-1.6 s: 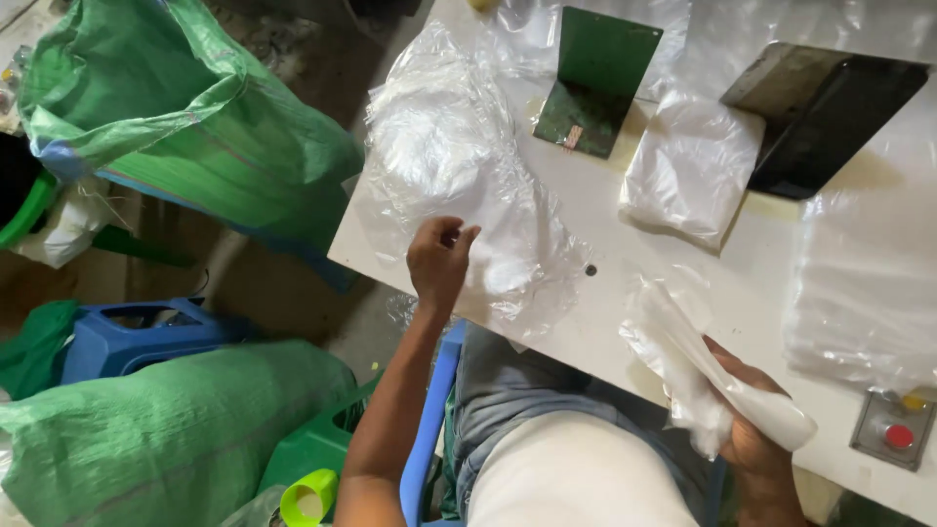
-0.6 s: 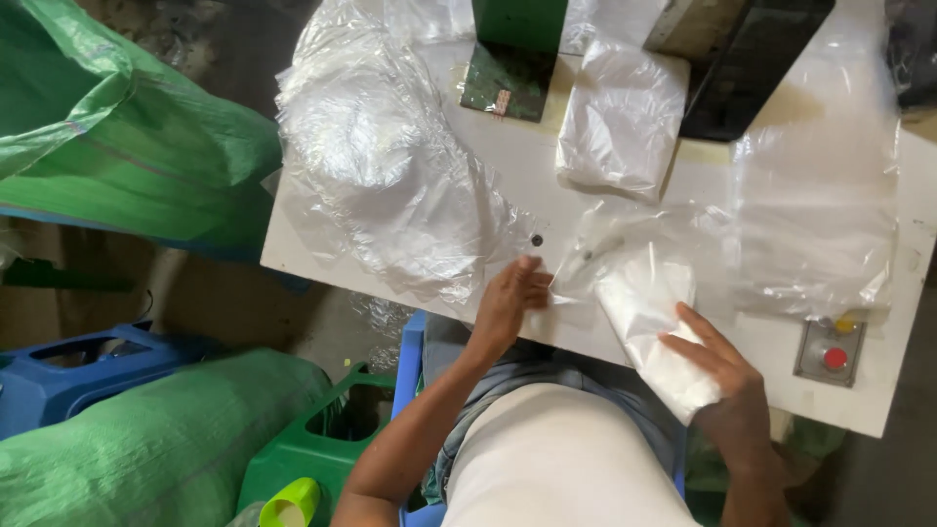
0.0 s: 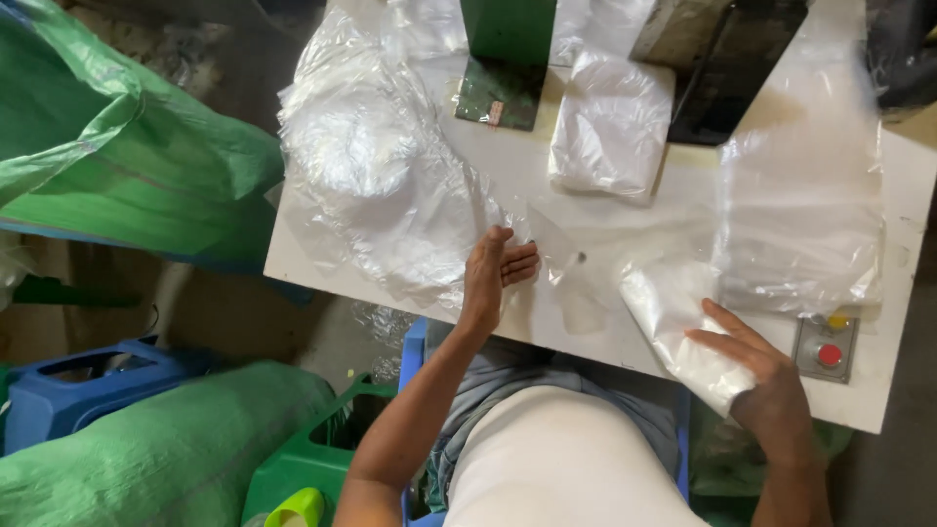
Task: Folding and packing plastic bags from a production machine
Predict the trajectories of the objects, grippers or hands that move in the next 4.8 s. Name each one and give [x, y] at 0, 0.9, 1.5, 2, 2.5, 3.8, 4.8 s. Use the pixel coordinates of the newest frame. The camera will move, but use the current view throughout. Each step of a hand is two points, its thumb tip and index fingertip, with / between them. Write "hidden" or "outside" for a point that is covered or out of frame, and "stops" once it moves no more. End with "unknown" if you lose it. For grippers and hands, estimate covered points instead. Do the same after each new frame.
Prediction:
folded bundle of white plastic bags: [685, 331] [631, 330] [614, 336] [639, 328] [649, 309] [610, 289] [626, 284]
bundle of translucent plastic bags: [801, 198] [801, 198] [801, 198] [801, 198] [801, 198] [801, 198] [806, 231]
clear plastic wrapper bag: [586, 271] [615, 262] [648, 271] [627, 256] [621, 253] [635, 298] [657, 296]
left hand: [495, 231]/[515, 234] [556, 299]/[561, 279] [580, 282]/[557, 282] [518, 275]/[510, 263] [571, 273]/[561, 253] [610, 294]/[615, 240] [677, 319]/[636, 203]
right hand: [722, 388]/[690, 336] [638, 347]/[609, 316] [619, 357]/[599, 329] [684, 343]/[632, 314] [678, 322]/[641, 290] [642, 279]/[629, 270] [813, 329]/[790, 326]

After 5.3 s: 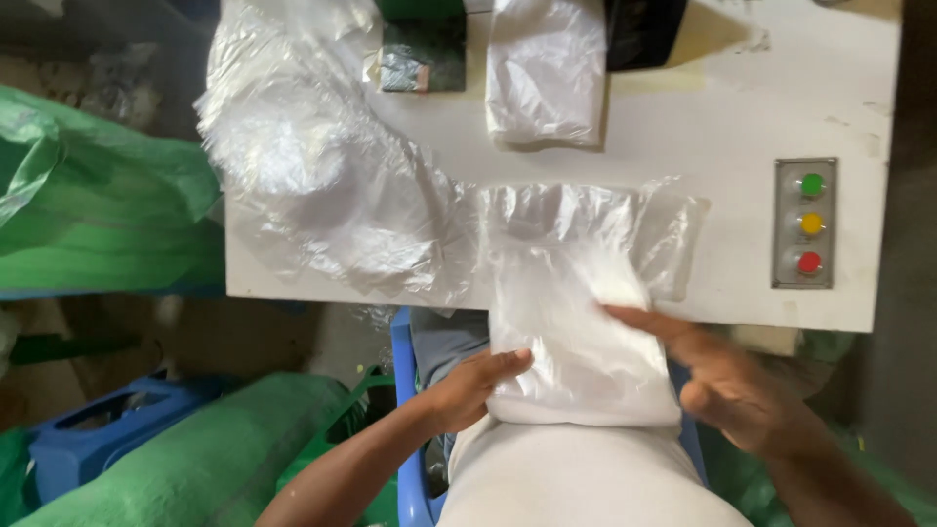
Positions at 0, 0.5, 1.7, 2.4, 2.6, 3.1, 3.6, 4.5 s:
folded bundle of white plastic bags: [564, 220] [564, 220] [564, 220] [512, 264] [524, 304] [551, 316] hidden hidden
bundle of translucent plastic bags: [578, 334] [572, 399] [586, 241] [571, 242] [588, 274] [608, 271] [741, 229] [620, 278]
clear plastic wrapper bag: [608, 227] [608, 227] [608, 227] [536, 261] [558, 294] hidden hidden hidden
clear plastic wrapper bag: hidden hidden hidden hidden hidden [391, 236] [542, 226] [531, 232]
left hand: [528, 357]/[540, 360] [571, 355]/[584, 317] [562, 249]/[553, 202] [551, 248]/[494, 198] [540, 284]/[538, 259] [378, 214]/[375, 220] [500, 218]/[527, 229] [485, 250]/[484, 262]
right hand: [678, 388]/[626, 305] [625, 400]/[534, 373] [513, 259]/[510, 212] [595, 260]/[591, 227] [626, 286]/[610, 255] [623, 277]/[598, 243] [743, 256]/[760, 247] [635, 306]/[628, 258]

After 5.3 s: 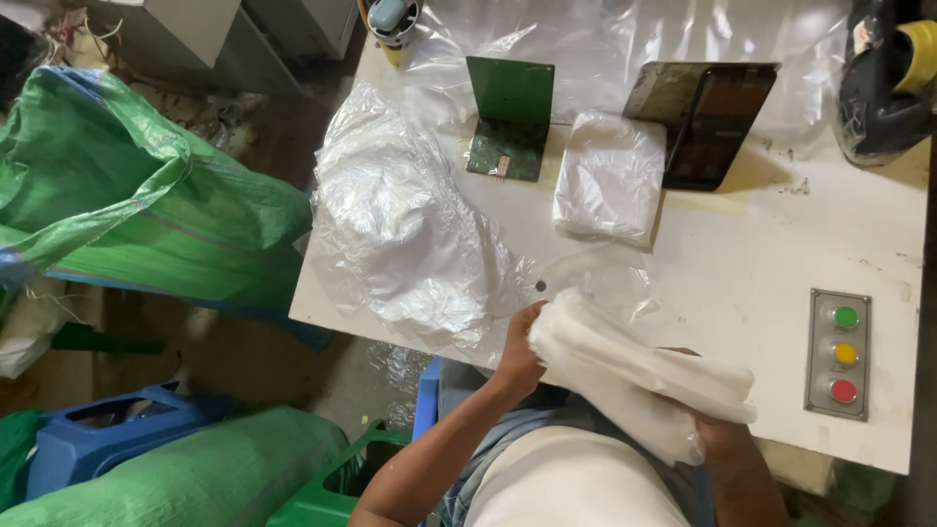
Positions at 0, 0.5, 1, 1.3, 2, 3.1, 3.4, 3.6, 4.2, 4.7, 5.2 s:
bundle of translucent plastic bags: [641, 373] [619, 377] [688, 357] [614, 377] [708, 353] [657, 371] [627, 354] [634, 358] [612, 296] [587, 320] [645, 334]
clear plastic wrapper bag: [597, 290] [586, 299] [592, 298] [571, 286] [597, 300] [592, 294] [602, 311] [608, 315] [608, 291] [601, 321] [669, 326]
left hand: [574, 335]/[568, 319] [577, 339]/[562, 336] [591, 322]/[578, 322] [597, 329]/[578, 331] [557, 319]/[557, 343] [553, 342]/[577, 323] [554, 339]/[569, 322] [559, 336]/[582, 294] [647, 360]/[649, 355] [703, 409]/[705, 386] [619, 366]/[615, 313]
right hand: [676, 374]/[651, 352] [666, 392]/[641, 361] [727, 430]/[757, 428] [662, 396]/[624, 362] [748, 382]/[697, 368] [688, 393]/[674, 361] [640, 397]/[634, 351] [647, 402]/[637, 355] [639, 354]/[646, 336] [671, 318]/[678, 317] [815, 382]/[851, 376]

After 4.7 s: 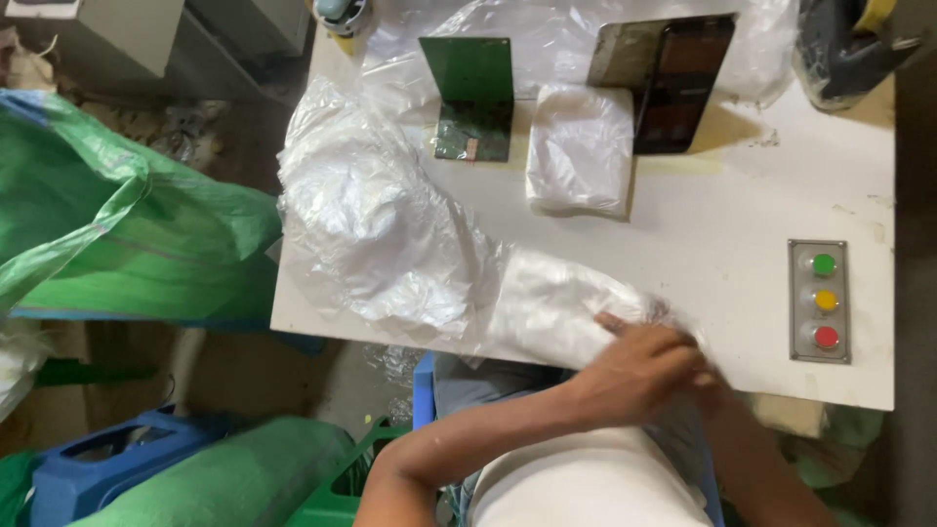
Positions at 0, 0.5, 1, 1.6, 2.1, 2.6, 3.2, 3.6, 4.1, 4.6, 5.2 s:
bundle of translucent plastic bags: [571, 307] [630, 315] [623, 327] [604, 366] [601, 366] [579, 320] [558, 256] [582, 260] [587, 304] [576, 180] [572, 176]
clear plastic wrapper bag: [586, 307] [652, 305] [633, 312] [604, 357] [601, 366] [579, 320] [558, 256] [582, 260] [587, 304] [576, 180] [572, 176]
left hand: [691, 386]/[692, 362] [607, 351]/[598, 298] [604, 340]/[588, 299] [605, 290]/[600, 286] [594, 312]/[587, 307] [577, 302]/[563, 311] [566, 287]/[561, 277] [618, 302]/[621, 295] [612, 321]/[612, 319] [575, 224]/[526, 174] [582, 251]/[550, 195]
right hand: [654, 297]/[662, 295] [801, 345]/[834, 336] [687, 326]/[682, 301] [632, 299]/[630, 290] [613, 320]/[627, 315] [834, 167]/[806, 147] [906, 50]/[909, 77] [710, 231]/[705, 242] [628, 311]/[628, 344] [633, 172]/[651, 140] [714, 68]/[720, 74]

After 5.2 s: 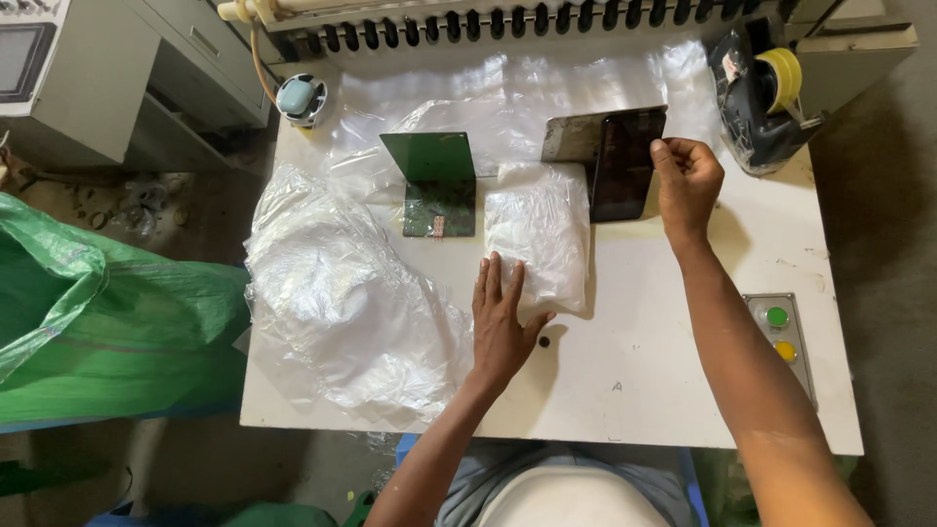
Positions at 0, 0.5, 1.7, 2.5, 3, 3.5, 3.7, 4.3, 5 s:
bundle of translucent plastic bags: [537, 242] [539, 240] outside hidden hidden hidden hidden hidden hidden
stack of packed white bags: [539, 227] [538, 244] outside hidden hidden hidden hidden hidden hidden
clear plastic wrapper bag: [537, 242] [539, 240] outside hidden hidden hidden hidden hidden hidden
bundle of translucent plastic bags: [392, 105] [392, 105] [392, 105] [392, 105] [392, 105] [389, 108] [348, 101] [578, 353] [577, 318]
bundle of translucent plastic bags: [659, 81] [659, 81] [659, 81] [659, 81] [659, 81] [599, 96] [641, 84] [730, 267] [730, 267]
left hand: [554, 313]/[519, 261] [539, 257]/[502, 246] [621, 382]/[612, 369] [533, 348]/[527, 327] [329, 168]/[371, 179] [408, 139]/[405, 130] [399, 133]/[381, 144] [534, 378]/[541, 362] [575, 312]/[562, 299]
right hand: [656, 140]/[662, 144] [564, 265]/[588, 238] outside unknown

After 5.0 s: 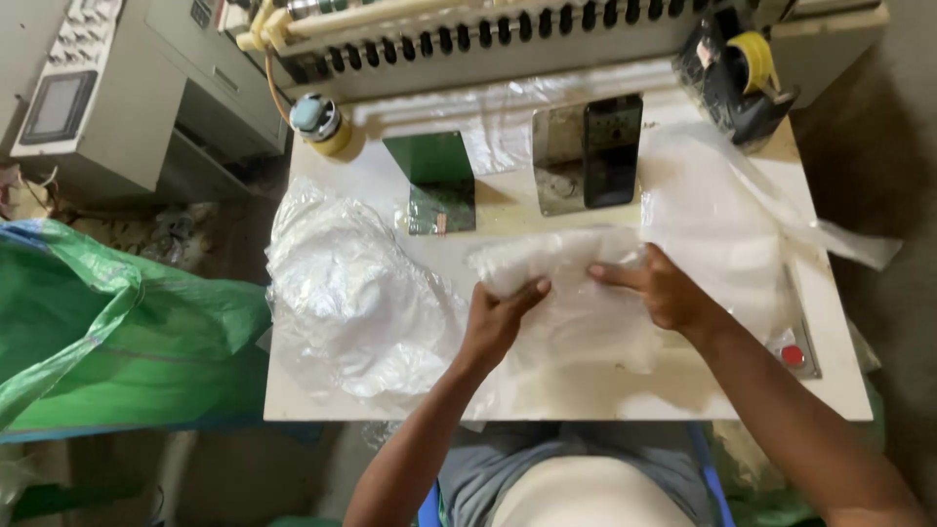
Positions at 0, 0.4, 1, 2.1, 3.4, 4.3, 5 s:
bundle of translucent plastic bags: [564, 293] [566, 324] [562, 322] [608, 334] [674, 335] [608, 318] [562, 311]
clear plastic wrapper bag: hidden hidden hidden [391, 333] [564, 345] [587, 295] [590, 324]
left hand: [559, 283]/[547, 274] [540, 374]/[500, 381] [481, 300]/[460, 284] [367, 321]/[367, 331] [519, 318]/[517, 321] [565, 348]/[566, 348] [679, 437]/[689, 434]
right hand: [607, 290]/[607, 269] [618, 377]/[605, 353] [599, 350]/[578, 314] [625, 351]/[628, 327] [681, 357]/[685, 309] [615, 338]/[618, 301] [610, 299]/[594, 298]

